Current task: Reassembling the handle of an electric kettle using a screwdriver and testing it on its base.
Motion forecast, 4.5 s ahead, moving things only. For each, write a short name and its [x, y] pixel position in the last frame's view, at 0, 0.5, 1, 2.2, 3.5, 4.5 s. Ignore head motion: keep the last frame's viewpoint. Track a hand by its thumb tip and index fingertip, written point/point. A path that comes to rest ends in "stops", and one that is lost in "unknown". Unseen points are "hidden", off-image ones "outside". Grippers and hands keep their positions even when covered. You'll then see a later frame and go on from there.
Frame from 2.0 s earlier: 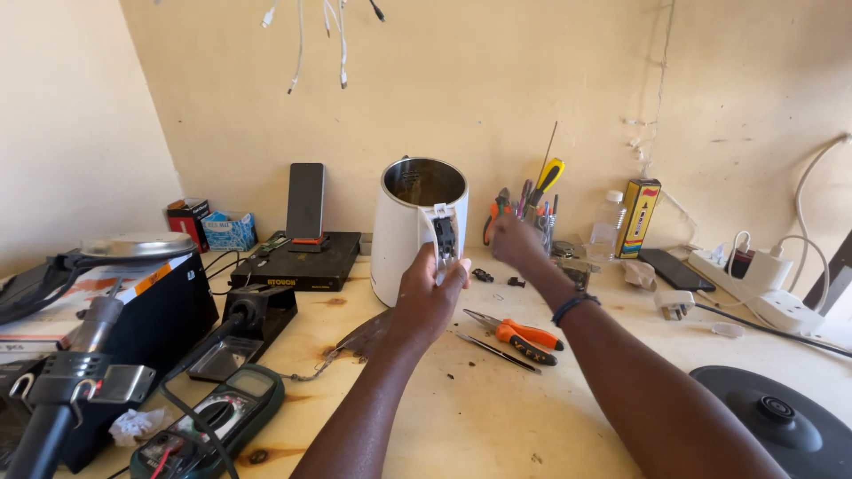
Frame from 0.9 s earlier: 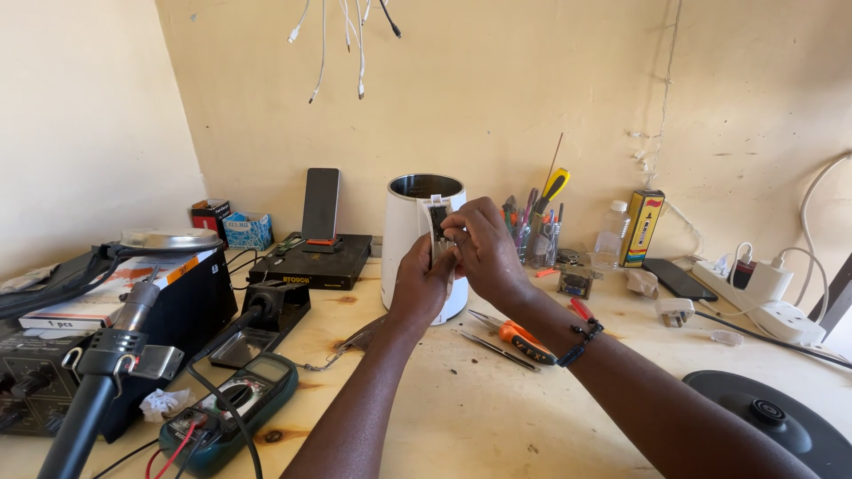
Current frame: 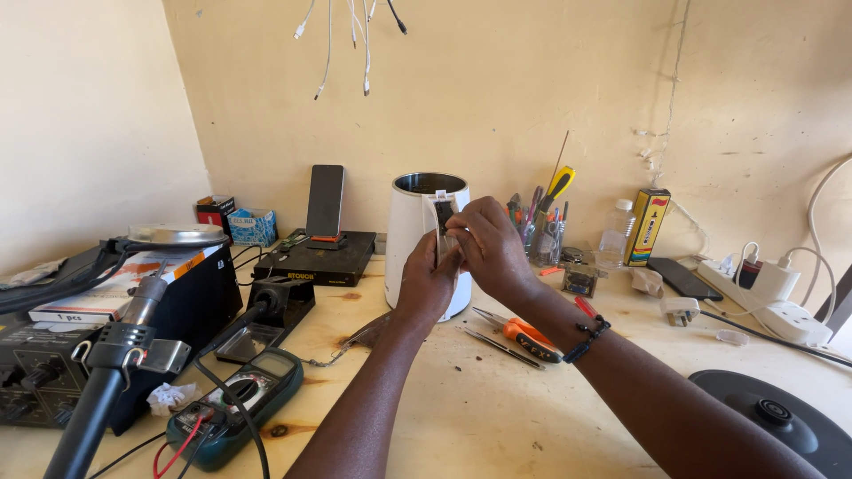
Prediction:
red-handled screwdriver: [586, 309] [591, 315] [594, 320] [539, 152] [586, 157] [600, 172]
left hand: [459, 246]/[461, 235] [458, 242]/[455, 237] [446, 236]/[451, 236] [446, 229]/[459, 252] [481, 226]/[473, 232] [488, 231]/[478, 229]
right hand: [451, 225]/[448, 224] [472, 206]/[465, 203] [579, 299]/[580, 289] [545, 147]/[554, 116] [579, 140]/[589, 136] [609, 163]/[599, 149]

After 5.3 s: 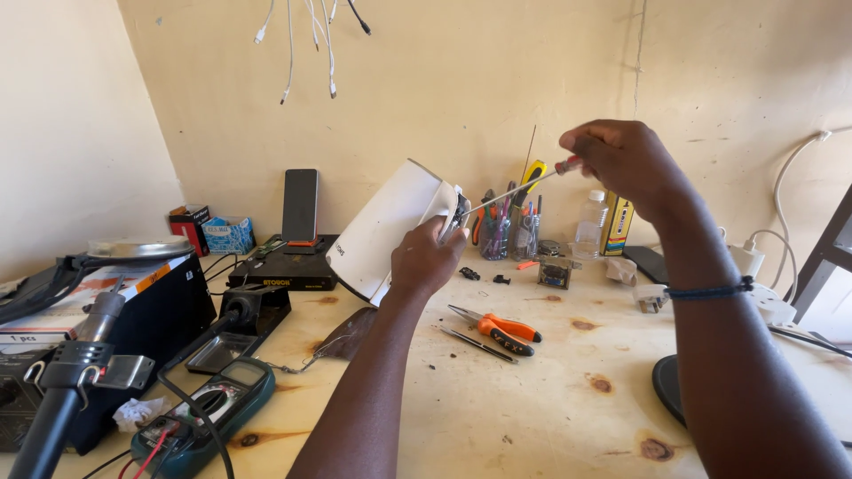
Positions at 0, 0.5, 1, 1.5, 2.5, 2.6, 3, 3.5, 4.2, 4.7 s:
white electric kettle: [391, 233] [393, 233] [387, 233] [388, 232] [392, 232] [393, 231] [402, 231] [428, 237] [420, 246] [389, 247]
red-handled screwdriver: [560, 168] [561, 167] [554, 172] [549, 164] [557, 168] [559, 169] [586, 146] [570, 258] [526, 307] [475, 282]
left hand: [460, 230]/[453, 228] [462, 231]/[454, 231] [456, 227]/[450, 228] [459, 230]/[454, 228] [463, 232]/[453, 231] [464, 232]/[452, 225] [459, 230]/[457, 235] [420, 203]/[425, 220] [399, 195]/[415, 214] [372, 214]/[370, 237]
right hand: [572, 143]/[559, 143] [570, 150]/[559, 135] [565, 150]/[552, 151] [556, 151]/[547, 142] [560, 162]/[553, 153] [566, 166]/[556, 157] [593, 133]/[602, 129] [570, 239]/[561, 232] [522, 310]/[517, 292] [475, 357]/[479, 318]

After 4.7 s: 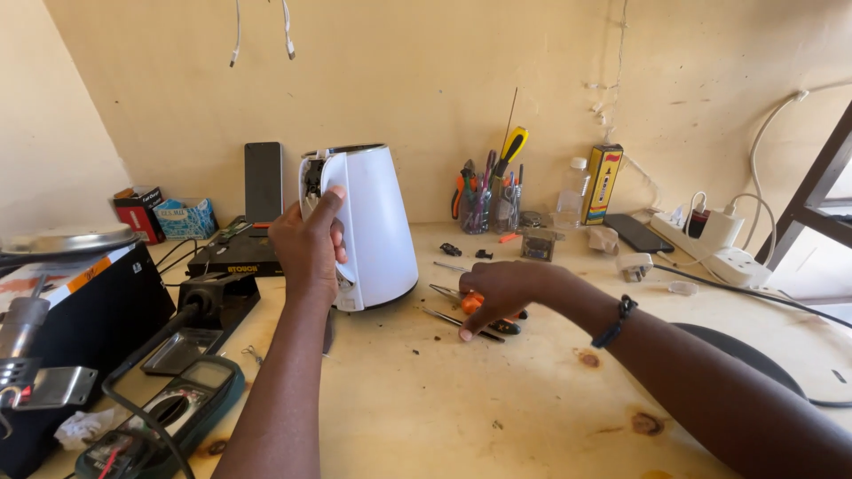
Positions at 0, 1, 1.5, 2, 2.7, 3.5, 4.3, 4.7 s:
red-handled screwdriver: [453, 267] [453, 267] [453, 267] [453, 267] [453, 267] [459, 93] [464, 168] [422, 106]
orange long-nose pliers: [477, 305] [462, 162] [446, 159] [446, 178] [416, 172] stops
left hand: [341, 191]/[340, 217] [378, 218]/[367, 232] [364, 209]/[361, 225] [360, 214]/[359, 226] [369, 214]/[363, 228] stops
right hand: [459, 339]/[461, 296] [465, 155]/[482, 149] [453, 165]/[475, 152] [451, 187]/[470, 176] [491, 260]/[500, 252] [501, 104]/[503, 94] [454, 179]/[458, 184] [457, 106]/[471, 120]

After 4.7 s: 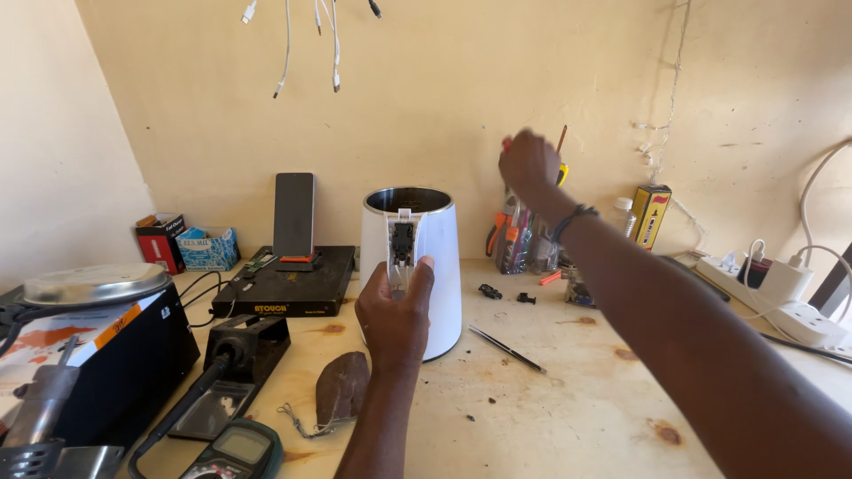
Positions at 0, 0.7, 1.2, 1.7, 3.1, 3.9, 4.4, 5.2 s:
red-handled screwdriver: [511, 153] [533, 253] [528, 254] [521, 178] [553, 151] [527, 157] [523, 191] [545, 194]
left hand: [431, 258]/[422, 270] [429, 257]/[424, 278] [434, 265]/[430, 286] [437, 261]/[424, 274] [436, 262]/[425, 277] [438, 259]/[427, 275] [438, 262]/[425, 273] [431, 266]/[425, 287]
right hand: [505, 143]/[517, 157] [507, 249]/[506, 250] [494, 225]/[495, 233] [504, 182]/[515, 179] [537, 150]/[540, 130] [523, 129]/[531, 100] [519, 162]/[519, 152] [490, 344]/[493, 335]

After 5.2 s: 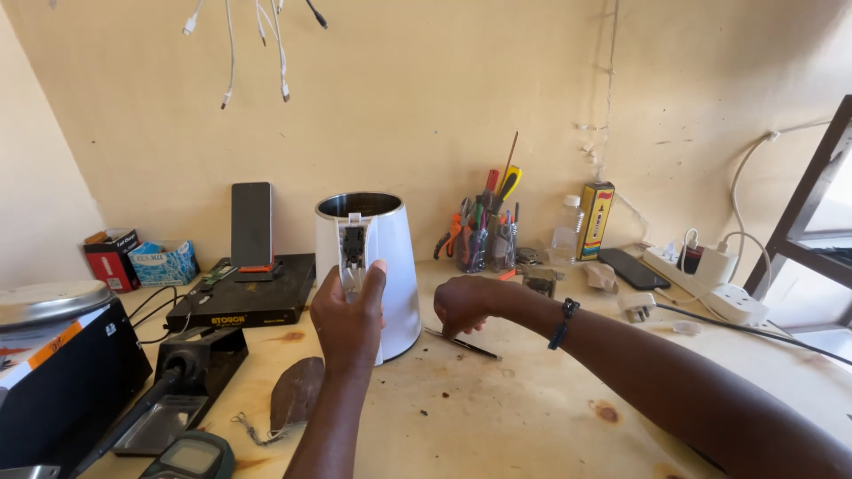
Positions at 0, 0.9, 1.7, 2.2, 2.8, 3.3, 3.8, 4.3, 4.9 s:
metal tweezers: [463, 345] [515, 212] [482, 218] [472, 203] hidden hidden hidden hidden hidden
small black plastic clip: [481, 293] [481, 293] [481, 293] [481, 293] [481, 293] [460, 286] hidden hidden hidden
right hand: [450, 338]/[454, 329] [487, 237]/[482, 242] [482, 204]/[478, 199] [472, 191]/[471, 183] [472, 289]/[469, 282] [458, 285]/[456, 280] [453, 299]/[450, 300] [445, 285]/[435, 284] [463, 278]/[454, 276]

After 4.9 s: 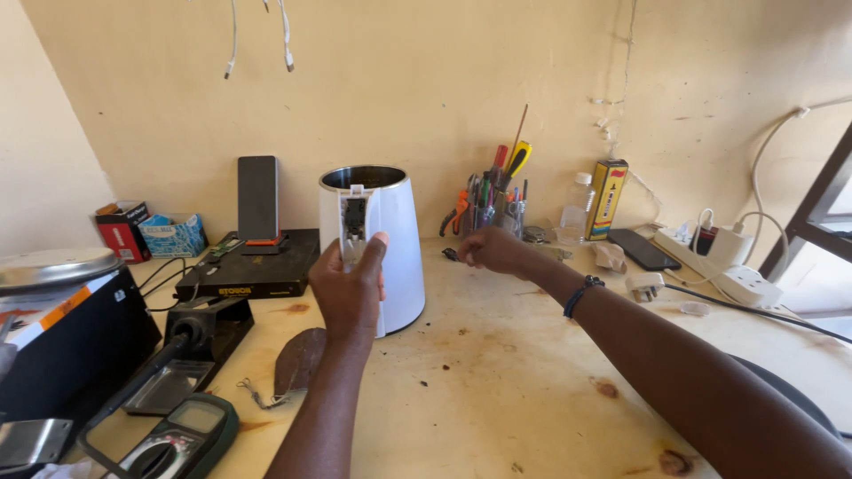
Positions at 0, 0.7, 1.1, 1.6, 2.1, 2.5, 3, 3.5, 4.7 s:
white electric kettle: [373, 250] [440, 259] [440, 259] [440, 259] [440, 259] [440, 259] [408, 258] stops
round black kettle base: [779, 397] [779, 397] [779, 397] [782, 418] [588, 417] [567, 429] stops
translucent switch cap: [694, 309] [694, 309] [694, 309] [667, 307] [644, 306] [597, 266] [500, 184] [435, 200] [435, 206]
small black switch part: [450, 254] [495, 259] [495, 259] [495, 259] [495, 259] [495, 259] hidden hidden hidden
left hand: [383, 237]/[383, 261] [364, 214]/[333, 220] [567, 316]/[564, 312] [786, 430]/[764, 409] [587, 378]/[579, 380] [415, 211]/[414, 208] [425, 239]/[449, 233] stops
right hand: [466, 258]/[458, 256] [509, 280]/[512, 291] [652, 279]/[659, 283] [655, 299]/[668, 298] [652, 289]/[631, 271] [668, 319]/[649, 314] [494, 200]/[486, 172] [438, 220]/[424, 184] [448, 216]/[430, 187]

